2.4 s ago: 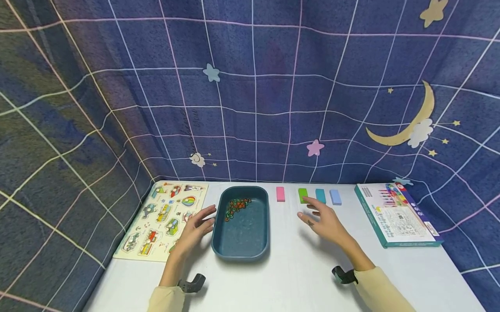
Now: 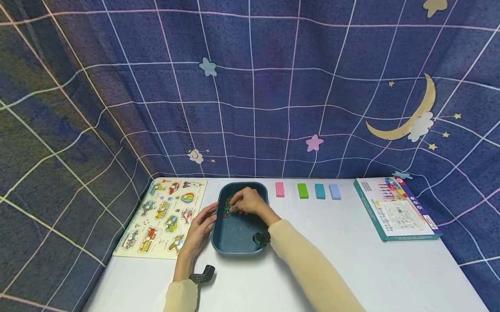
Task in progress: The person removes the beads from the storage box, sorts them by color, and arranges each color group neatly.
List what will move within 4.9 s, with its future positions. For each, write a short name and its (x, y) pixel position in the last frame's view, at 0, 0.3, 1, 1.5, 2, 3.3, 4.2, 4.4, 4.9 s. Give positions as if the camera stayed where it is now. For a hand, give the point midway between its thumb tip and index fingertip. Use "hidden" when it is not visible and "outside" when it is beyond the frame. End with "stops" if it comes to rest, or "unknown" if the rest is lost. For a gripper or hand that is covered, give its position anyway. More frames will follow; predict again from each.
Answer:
green glass bead: (230, 211) (248, 201) (274, 213) stops
red glass bead: hidden hidden hidden hidden hidden (234, 202) (274, 224) stops
right hand: (227, 207) (244, 200) (270, 213) (270, 209) (233, 190) (230, 200) (271, 223) (273, 223) (270, 212)

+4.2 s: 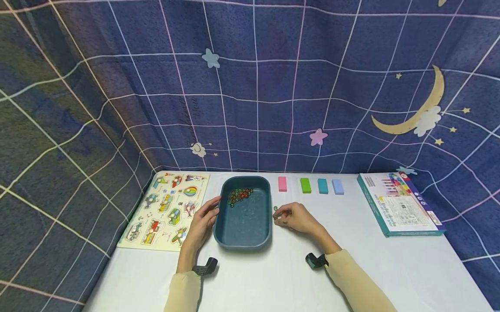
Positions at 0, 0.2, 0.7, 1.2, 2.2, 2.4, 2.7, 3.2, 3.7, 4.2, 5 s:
green glass bead: hidden hidden hidden hidden hidden hidden hidden hidden (235, 193) (285, 201) (283, 209)
right hand: (274, 218) (275, 218) (273, 207) (232, 182) (225, 206) (225, 206) (225, 206) (222, 206) (232, 193) (279, 202) (278, 201)

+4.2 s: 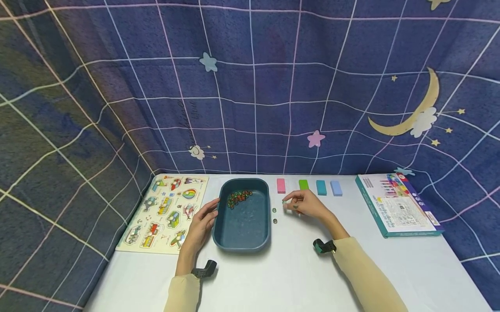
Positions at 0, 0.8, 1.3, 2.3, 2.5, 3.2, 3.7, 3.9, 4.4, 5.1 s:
red glass bead: hidden hidden hidden hidden (231, 207) (279, 207) (281, 221) stops
right hand: (278, 204) (276, 202) (233, 186) (227, 207) (227, 205) (272, 207) (278, 221) (277, 221) (251, 196) (224, 206)

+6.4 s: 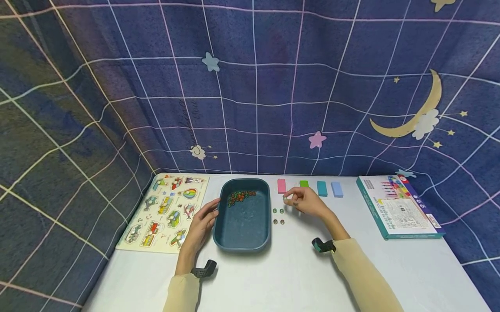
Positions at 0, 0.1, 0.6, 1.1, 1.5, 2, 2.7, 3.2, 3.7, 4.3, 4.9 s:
green glass bead: (284, 198) (289, 207) (290, 211) stops
green glass bead: hidden hidden hidden hidden hidden hidden (230, 208) (252, 191) (295, 210) stops
right hand: (279, 200) (284, 206) (285, 212) (281, 200) (250, 186) (222, 197) (223, 206) (248, 192) (290, 209) (291, 209) (246, 183)

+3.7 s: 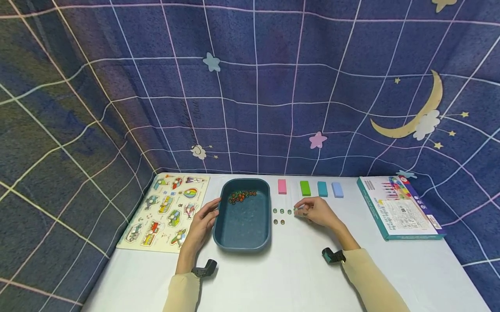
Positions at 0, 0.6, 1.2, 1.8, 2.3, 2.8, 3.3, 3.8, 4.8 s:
red glass bead: hidden hidden hidden hidden (233, 201) (265, 192) (289, 217) (290, 223) hidden
right hand: (290, 210) (291, 209) (246, 183) (228, 201) (229, 199) (259, 192) (287, 217) (285, 223) (224, 198)

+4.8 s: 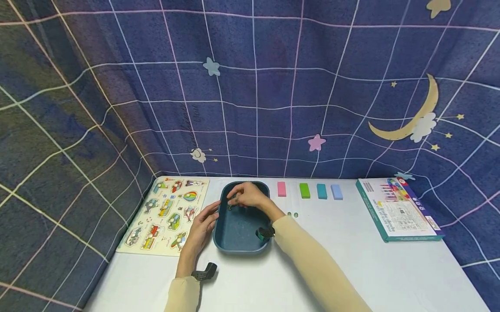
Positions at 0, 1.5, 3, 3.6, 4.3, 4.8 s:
red glass bead: hidden (293, 214) hidden (298, 225) stops
red glass bead: hidden hidden hidden (232, 204) (300, 208) (305, 225)
right hand: (224, 200) (288, 214) (228, 194) (228, 202) (293, 208) (299, 225)

